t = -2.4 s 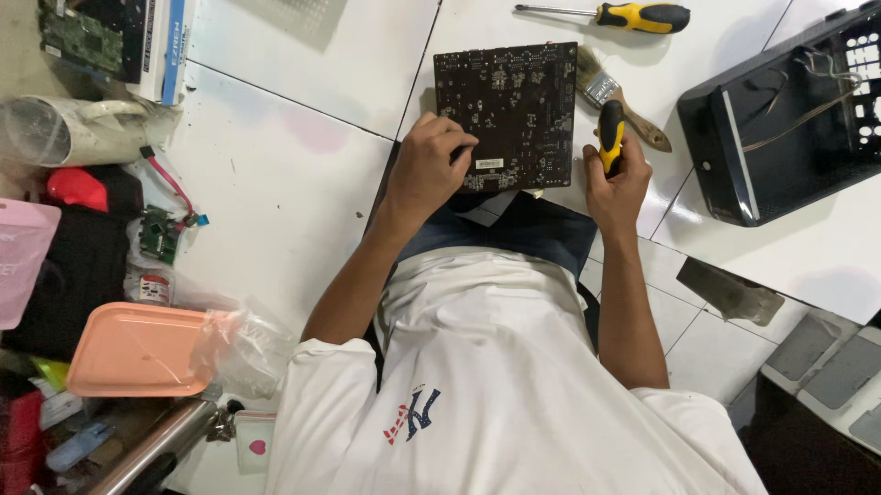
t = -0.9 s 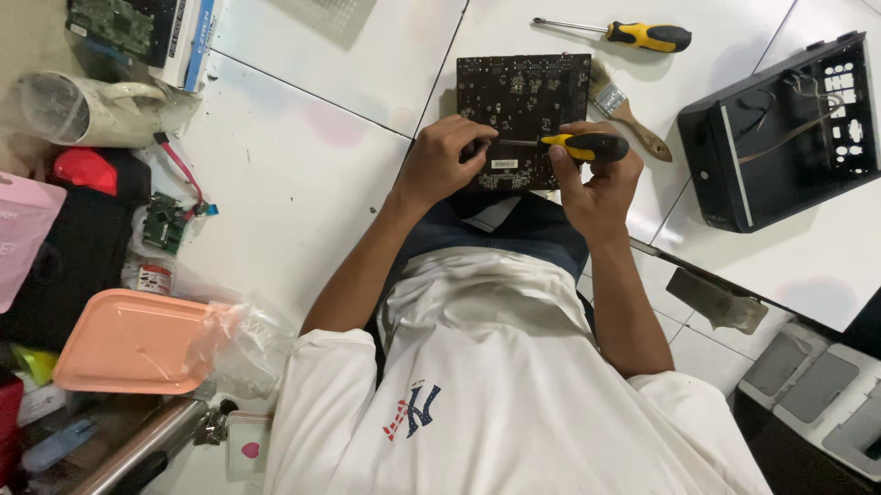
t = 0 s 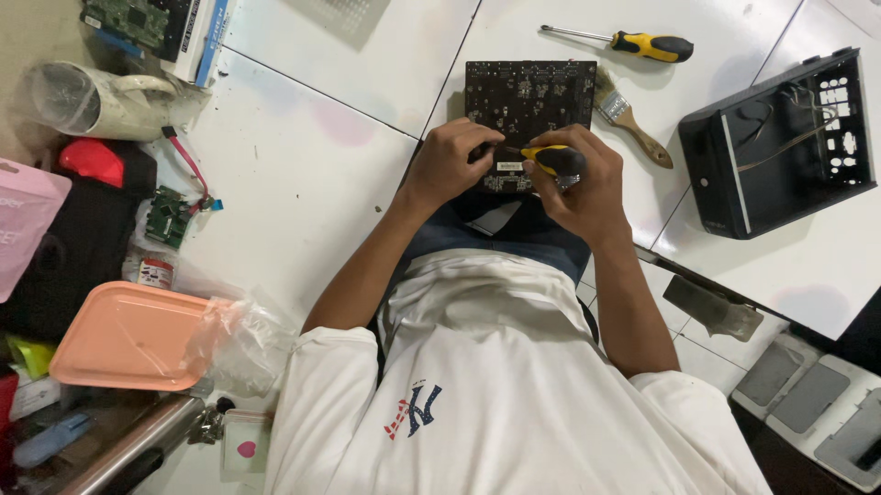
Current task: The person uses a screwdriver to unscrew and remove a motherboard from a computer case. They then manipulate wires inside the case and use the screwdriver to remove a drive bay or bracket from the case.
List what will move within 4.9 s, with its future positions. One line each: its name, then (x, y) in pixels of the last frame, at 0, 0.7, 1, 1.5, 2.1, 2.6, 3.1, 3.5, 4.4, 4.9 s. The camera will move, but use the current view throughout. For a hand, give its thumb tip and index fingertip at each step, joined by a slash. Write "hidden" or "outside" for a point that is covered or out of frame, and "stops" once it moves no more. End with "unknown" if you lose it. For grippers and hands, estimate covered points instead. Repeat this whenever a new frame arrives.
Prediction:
yellow and black screwdriver: (540, 157) (528, 138) (512, 133) (510, 128) (508, 132) (506, 127) hidden hidden (509, 140) hidden
left hand: (493, 147)/(505, 139) (514, 145)/(515, 142) (510, 147)/(499, 150) (509, 142)/(505, 144) (513, 142)/(502, 143) (502, 141)/(492, 152) (507, 141)/(506, 141) (511, 144)/(500, 147) (507, 139)/(513, 139) (509, 143)/(485, 156)
right hand: (525, 159)/(532, 147) (521, 150)/(529, 81) (498, 135)/(514, 126) (506, 134)/(509, 115) (526, 139)/(513, 123) (500, 130)/(504, 118) (521, 122)/(519, 121) (512, 121)/(531, 133) (524, 152)/(519, 133) (490, 130)/(523, 136)

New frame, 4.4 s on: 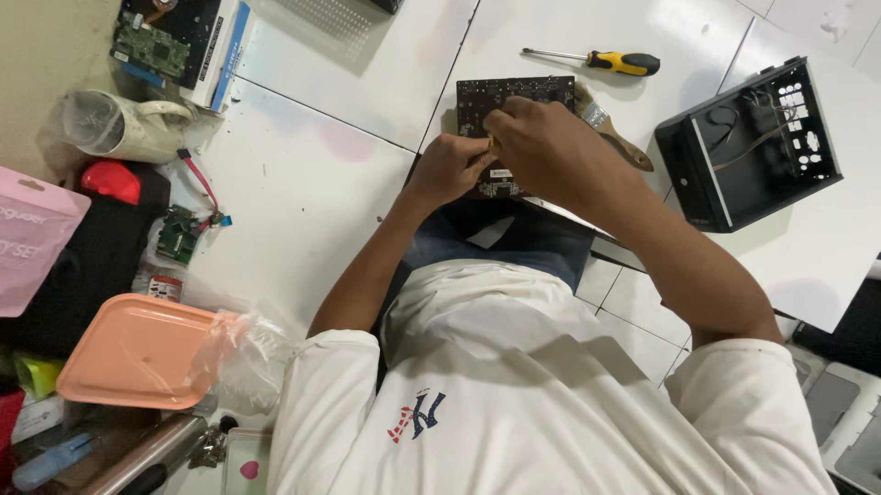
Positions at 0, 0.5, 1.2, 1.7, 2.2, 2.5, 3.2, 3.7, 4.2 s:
black motherboard: (515, 135) (515, 135) (526, 144) (523, 144) (514, 129) (498, 120) (510, 70) (483, 107) (486, 109)
yellow and black screwdriver: (494, 143) hidden hidden (505, 138) (533, 151) (541, 151) (580, 159) stops
left hand: (494, 149)/(499, 149) (496, 152)/(474, 165) (486, 149)/(483, 154) (504, 180)/(470, 120) (487, 161)/(470, 131) (473, 155)/(449, 124) (469, 125)/(488, 101) (452, 156)/(468, 151) (445, 97)/(444, 60)
right hand: (508, 154)/(503, 137) (476, 133)/(506, 138) (496, 135)/(488, 135) (517, 142)/(519, 136) (541, 164)/(539, 143) (555, 160)/(559, 146) (586, 174)/(595, 158) stops

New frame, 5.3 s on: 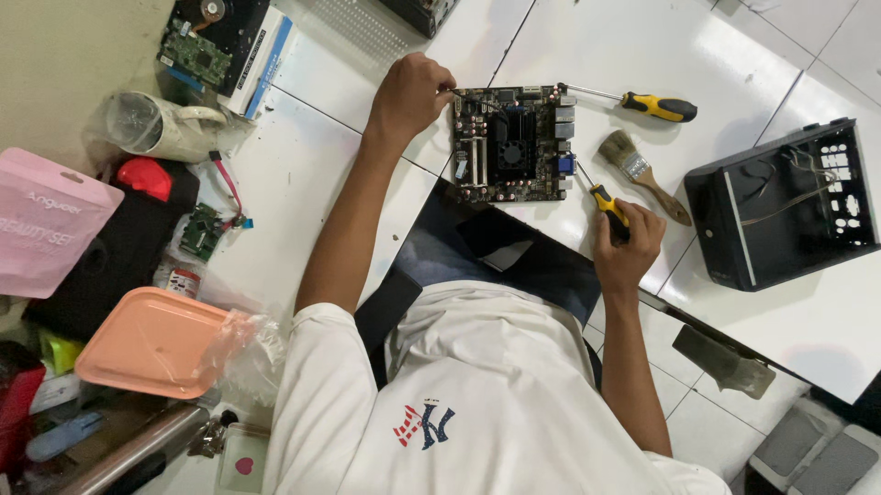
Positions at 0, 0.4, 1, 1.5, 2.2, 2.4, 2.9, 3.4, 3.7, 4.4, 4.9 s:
left hand: (454, 98)/(451, 90) (451, 97)/(455, 95) (456, 88)/(461, 86) (453, 89)/(462, 90) (458, 90)/(465, 91) (457, 89)/(464, 90) (455, 94)/(463, 97) (445, 99)/(443, 107) (466, 102)/(471, 79) (459, 89)/(466, 86) (448, 86)/(459, 76)

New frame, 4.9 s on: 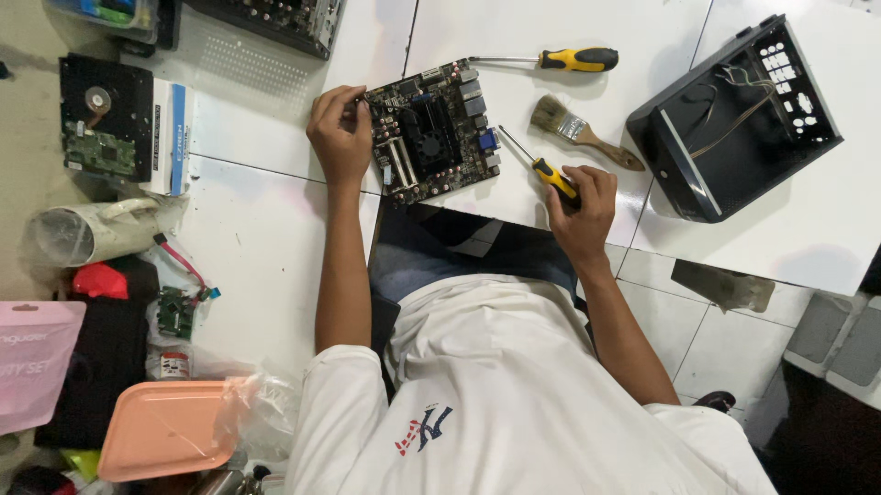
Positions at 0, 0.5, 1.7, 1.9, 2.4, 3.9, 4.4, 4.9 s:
black motherboard: (429, 133) (425, 132) (442, 143) (442, 145) (485, 131) (689, 160) stops
yellow and black screwdriver: (542, 168) (543, 170) (546, 173) (546, 173) (573, 120) hidden hidden (523, 114)
yellow and black screwdriver: (551, 59) (551, 59) (580, 91) (574, 131) (579, 93) (860, 253) (736, 205) (540, 88)
wooden paintbrush: (584, 133) (584, 133) (584, 133) (584, 133) (587, 107) (861, 246) (719, 198) (549, 81)
black computer case: (732, 121) (732, 121) (732, 121) (732, 121) (732, 121) (775, 110) (585, 37) (361, 132)
thin wire bundle: (736, 124) (736, 124) (736, 124) (736, 124) (736, 124) (779, 101) (549, 34) (342, 133)
left hand: (358, 103)/(365, 90) (359, 105)/(360, 84) (453, 164)/(433, 130) (452, 162)/(432, 130) (505, 177)/(482, 122) (685, 152)/(723, 158) (507, 118)/(510, 98) (339, 212)/(342, 202)
right hand: (549, 185)/(565, 169) (551, 190)/(570, 167) (558, 123)/(575, 85) (528, 179)/(570, 119) (557, 110)/(588, 104) outside (758, 170)/(743, 163) (545, 51)/(535, 52)

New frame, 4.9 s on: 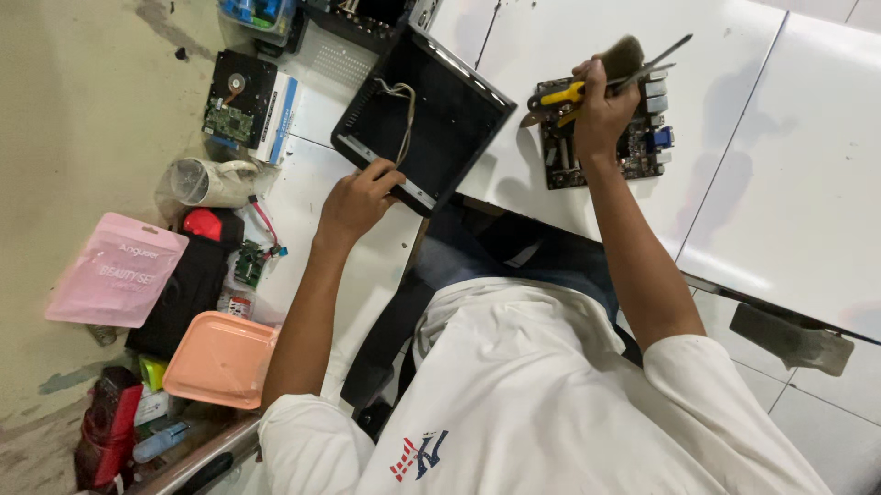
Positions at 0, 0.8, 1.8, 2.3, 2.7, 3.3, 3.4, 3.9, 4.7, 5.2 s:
yellow and black screwdriver: (569, 117) (711, 157) hidden hidden hidden hidden hidden hidden hidden hidden
yellow and black screwdriver: (585, 91) (741, 135) (638, 113) (646, 120) (655, 121) (655, 131) stops
wooden paintbrush: (592, 83) (747, 126) (629, 144) (633, 148) (630, 147) (633, 113) stops
black computer case: (424, 120) (545, 118) (542, 128) stops
thin wire bundle: (409, 117) (538, 115) (553, 87) (513, 96) (508, 105) (524, 116) (531, 119) (539, 122) (555, 126) (553, 123)
left hand: (395, 192)/(399, 181) (469, 138)/(491, 141) (554, 98)/(558, 105) (527, 95)/(550, 113) (530, 106)/(552, 102) (540, 128)/(555, 115) (542, 132)/(545, 99) (532, 120)/(531, 102) (562, 114)/(548, 134) (555, 114)/(564, 111)
right hand: (595, 62)/(587, 64) (760, 104)/(768, 102) (612, 130)/(652, 97) (618, 134)/(659, 103) (626, 123)/(652, 92) (536, 111)/(528, 110) (555, 96)/(549, 94) (563, 101)/(557, 97) (569, 115)/(561, 107) (569, 113)/(563, 107)

